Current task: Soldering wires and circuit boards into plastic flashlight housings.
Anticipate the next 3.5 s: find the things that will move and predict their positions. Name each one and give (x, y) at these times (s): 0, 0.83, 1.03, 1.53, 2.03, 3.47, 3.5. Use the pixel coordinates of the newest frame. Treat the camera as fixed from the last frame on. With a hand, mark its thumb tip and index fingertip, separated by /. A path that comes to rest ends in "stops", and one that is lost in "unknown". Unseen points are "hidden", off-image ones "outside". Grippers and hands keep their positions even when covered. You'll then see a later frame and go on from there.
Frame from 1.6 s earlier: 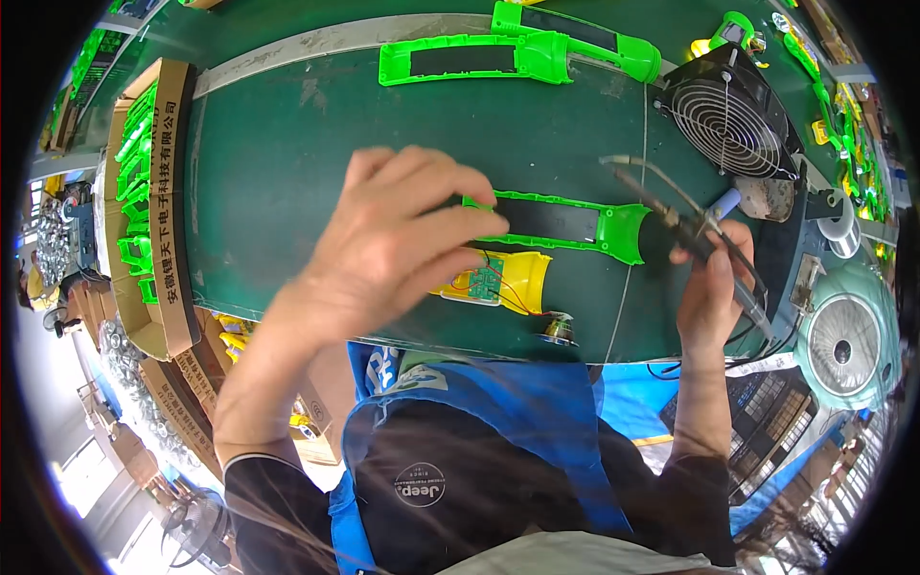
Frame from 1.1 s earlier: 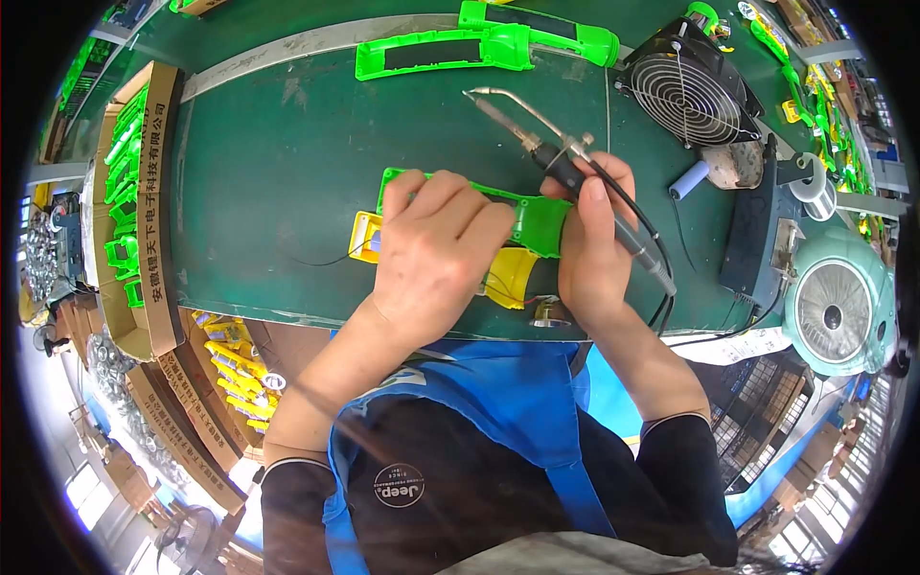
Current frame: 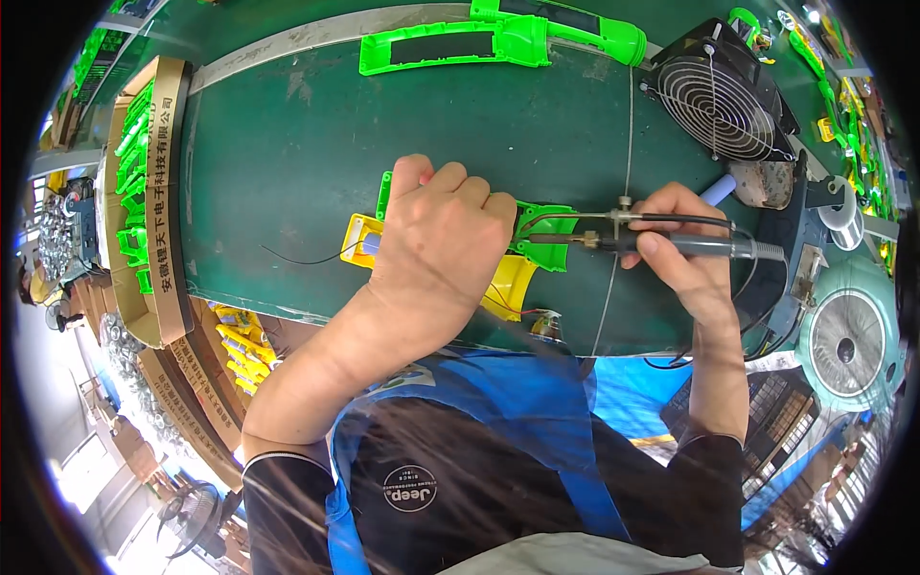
soldering iron: (647, 244) (626, 249) (639, 222) (665, 270) (613, 277) (634, 153) (613, 138)
green flashlight housing: (482, 216) (484, 219) (481, 216) (476, 210) (476, 210) (481, 249) (471, 246)
yellow housing with circuit board: (443, 263) (443, 266) (436, 271) (451, 291) (463, 280) (460, 287) (458, 286)
left hand: (485, 224)/(483, 230) (487, 219)/(485, 222) (463, 244)/(469, 238) (418, 281)/(431, 266) (440, 286)/(445, 286) (416, 265)/(419, 233) (414, 289)/(417, 253)
right hand: (640, 234)/(641, 222) (622, 271)/(631, 230) (657, 232)/(651, 206) (676, 274)/(674, 249) (612, 264)/(609, 251) (589, 156)/(617, 116) (571, 146)/(602, 103)

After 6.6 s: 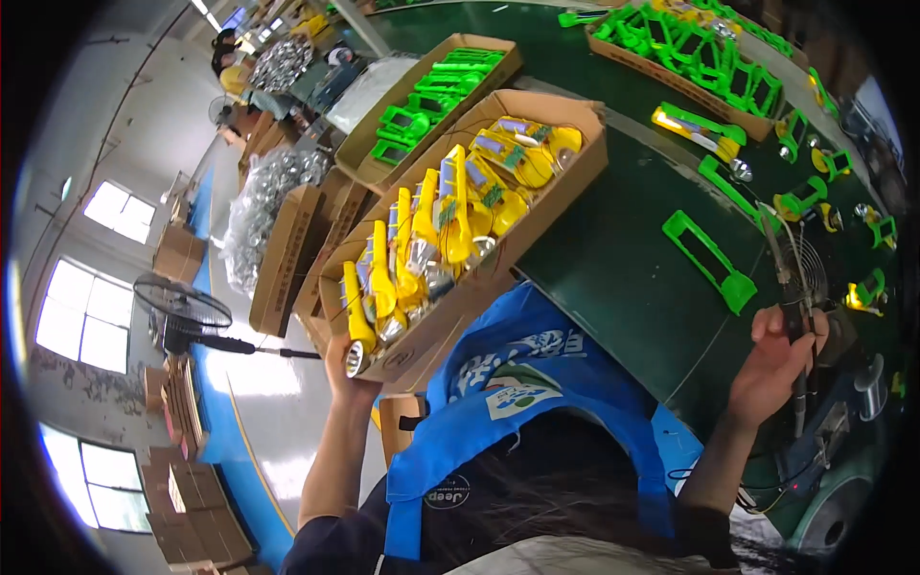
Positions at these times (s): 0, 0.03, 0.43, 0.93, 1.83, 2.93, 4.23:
soldering iron: (793, 323) (794, 320) (736, 279) (719, 275) (776, 413) (716, 357) (778, 331)
cardboard box of yellow housings: (453, 230) (467, 215) (480, 174) (498, 159) stops
yellow housing with circuit board: (515, 158) (515, 158) (515, 158) (533, 113) (668, 279) stops
left hand: (344, 336)/(365, 324) (358, 316)/(379, 304) (370, 246)/(396, 242) (485, 132)/(509, 132) (639, 276)/(670, 254) (664, 282)/(674, 273) (665, 280)/(672, 272)
right hand: (816, 337)/(806, 307) (816, 341)/(806, 312) (730, 284)/(742, 272) (707, 274)/(722, 262) (756, 438)/(782, 427) (719, 360)/(726, 361) (777, 342)/(792, 339)

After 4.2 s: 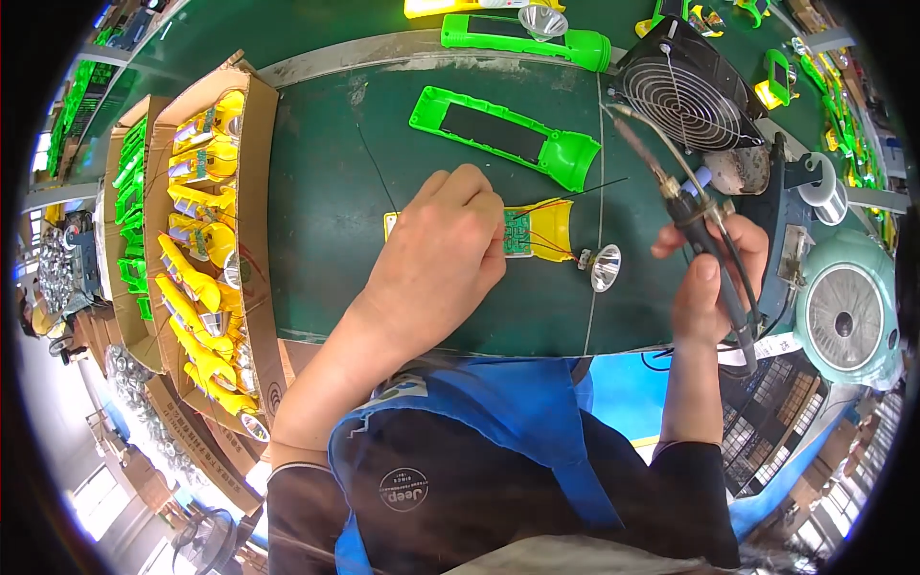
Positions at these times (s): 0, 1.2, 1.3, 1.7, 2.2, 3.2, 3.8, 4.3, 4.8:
soldering iron: (693, 230) (615, 226) (608, 226) (597, 229) (622, 229) (589, 205) (624, 214) (618, 216) (608, 226)
green flashlight housing: (503, 137) (539, 214) (536, 215) (531, 214) (544, 213) (491, 223) (473, 213) stops
yellow housing with circuit board: (479, 231) (455, 267) (455, 267) (455, 267) (455, 267) (459, 271) (441, 260) stops
left hand: (483, 240)/(484, 231) (456, 206)/(457, 203) (454, 209)/(456, 204) (454, 207)/(457, 202) (456, 204)/(457, 202) (517, 241)/(521, 236) (475, 221)/(481, 218) (478, 230)/(477, 223) (481, 213)/(480, 219)
right hand: (703, 264)/(715, 221) (617, 215)/(617, 205) (605, 212)/(604, 207) (595, 222)/(598, 212) (635, 223)/(634, 212) (614, 212)/(600, 192) (632, 199)/(625, 195) (611, 210)/(611, 197) (612, 249)/(623, 206)

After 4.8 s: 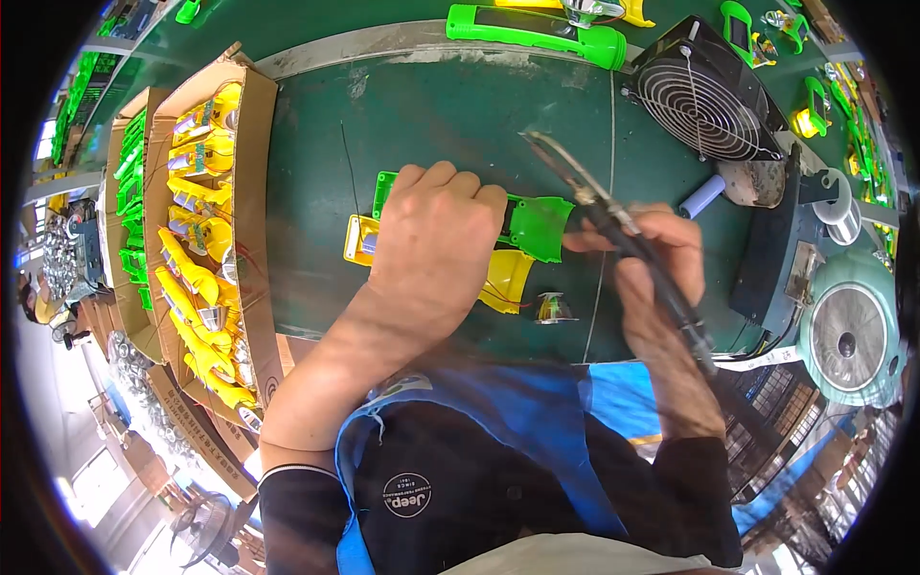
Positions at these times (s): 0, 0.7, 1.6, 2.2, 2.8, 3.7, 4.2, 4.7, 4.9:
soldering iron: (615, 237) (664, 246) (621, 281) (594, 277) (632, 282) (682, 263) (679, 266) (619, 216) (569, 212)
green flashlight housing: (474, 216) (470, 232) (470, 232) (470, 232) (470, 232) (398, 31) outside stops
green flashlight housing: (536, 32) (536, 32) (536, 32) (536, 32) (536, 32) (536, 32) (536, 34) (512, 143) (512, 143)
yellow housing with circuit board: (438, 260) (439, 264) (456, 277) (456, 277) (454, 276) (406, 73) outside stops
left hand: (484, 216)/(483, 222) (342, 197)/(333, 200) (430, 289)/(436, 284) (439, 278)/(443, 279) (438, 276)/(439, 279) (369, 112)/(323, 68) (492, 51)/(500, 14) (434, 178)/(422, 143) (151, 186)/(152, 175)
right hand: (618, 262)/(633, 216) (687, 263)/(678, 234) (634, 277)/(630, 263) (592, 269)/(595, 252) (653, 281)/(645, 259) (715, 272)/(692, 253) (711, 266)/(688, 254) (638, 265)/(635, 200) (570, 242)/(578, 189)

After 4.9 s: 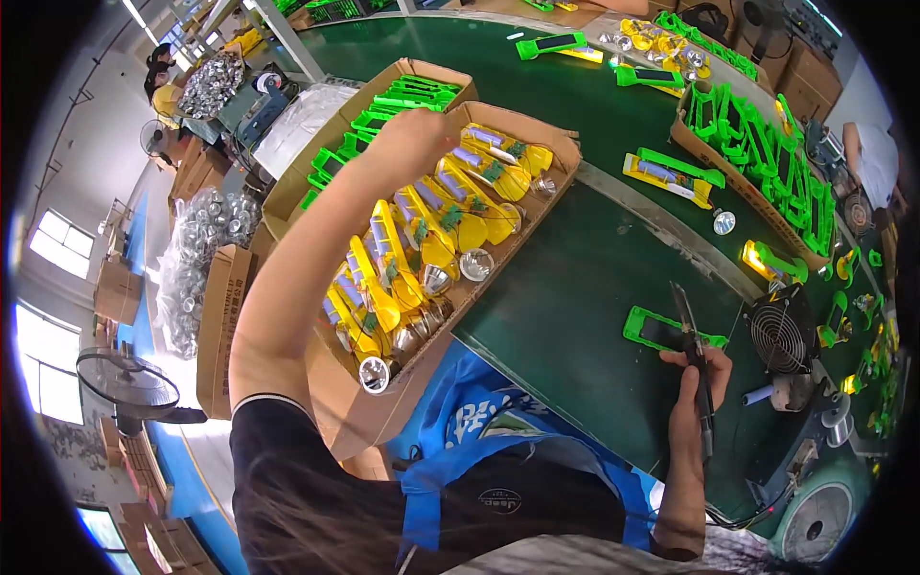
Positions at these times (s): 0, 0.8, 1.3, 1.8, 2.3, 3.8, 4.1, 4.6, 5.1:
soldering iron: (696, 356) (737, 363) (735, 452) (704, 430) (686, 428) (741, 366) (715, 338) (722, 388) (710, 385)
green flashlight housing: (673, 333) (673, 333) (673, 333) (673, 333) (673, 333) (673, 333) (691, 314) (696, 357) (682, 356)
yellow housing with circuit board: (490, 170) (481, 142) (635, 361) (646, 367) (639, 358) (640, 360) (638, 351) stops
left hand: (445, 148)/(448, 143) (430, 114)/(450, 98) (615, 349)/(635, 337) (646, 350)/(659, 344) (635, 363)/(649, 359) (636, 364)/(650, 360) (644, 364)/(660, 359) (659, 323)/(665, 314) (654, 323)/(657, 321)
right hand: (694, 369)/(702, 348) (734, 376)/(747, 357) (747, 471)/(743, 458) (716, 438)/(713, 429) (690, 434)/(697, 431) (736, 380)/(750, 365) (699, 334)/(715, 316) (709, 397)/(730, 380) (717, 380)/(718, 377)

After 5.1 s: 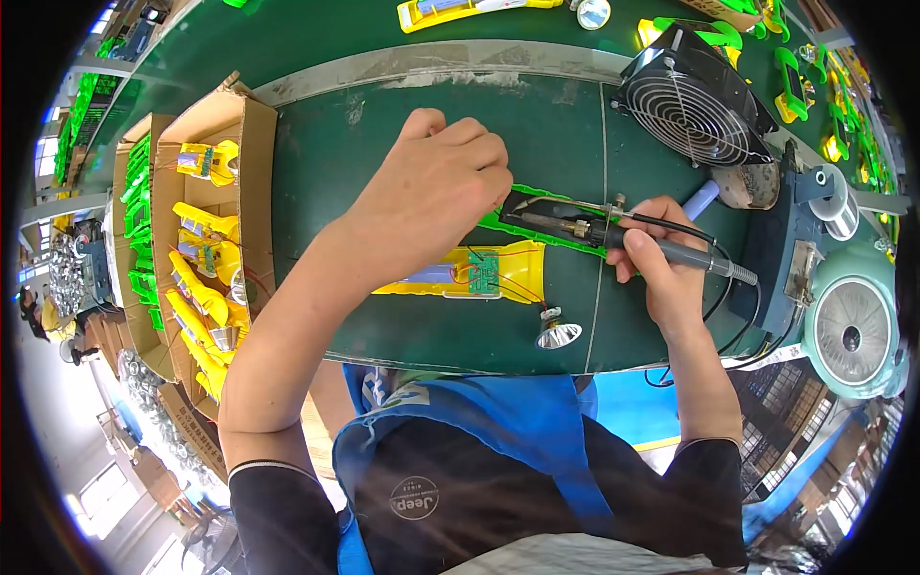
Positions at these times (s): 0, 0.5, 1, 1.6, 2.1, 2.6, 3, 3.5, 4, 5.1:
soldering iron: (621, 239) (613, 238) (652, 248) (680, 273) (682, 269) (679, 230) (641, 240) (669, 260) (668, 264) (659, 263)
green flashlight housing: (553, 218) (551, 220) (562, 223) (562, 223) (562, 223) (566, 221) (529, 233) (530, 236) (529, 238) (535, 225)
yellow housing with circuit board: (460, 272) (460, 272) (460, 272) (460, 272) (460, 272) (460, 272) (487, 277) (492, 274) stops
left hand: (481, 199)/(482, 196) (482, 195)/(486, 194) (481, 192)/(483, 194) (481, 194)/(479, 192) (483, 198)/(483, 198) (506, 252)/(510, 246) (529, 253)/(540, 245) (546, 240)/(539, 245) (546, 241)/(540, 246) (556, 234)/(543, 240)
right hand: (628, 229)/(630, 219) (619, 229)/(621, 222) (668, 247)/(662, 232) (699, 275)/(689, 256) (700, 273)/(691, 254) (702, 242)/(692, 214) (677, 255)/(652, 229) (674, 252)/(671, 242) (667, 261)/(670, 247) (676, 275)/(669, 255)

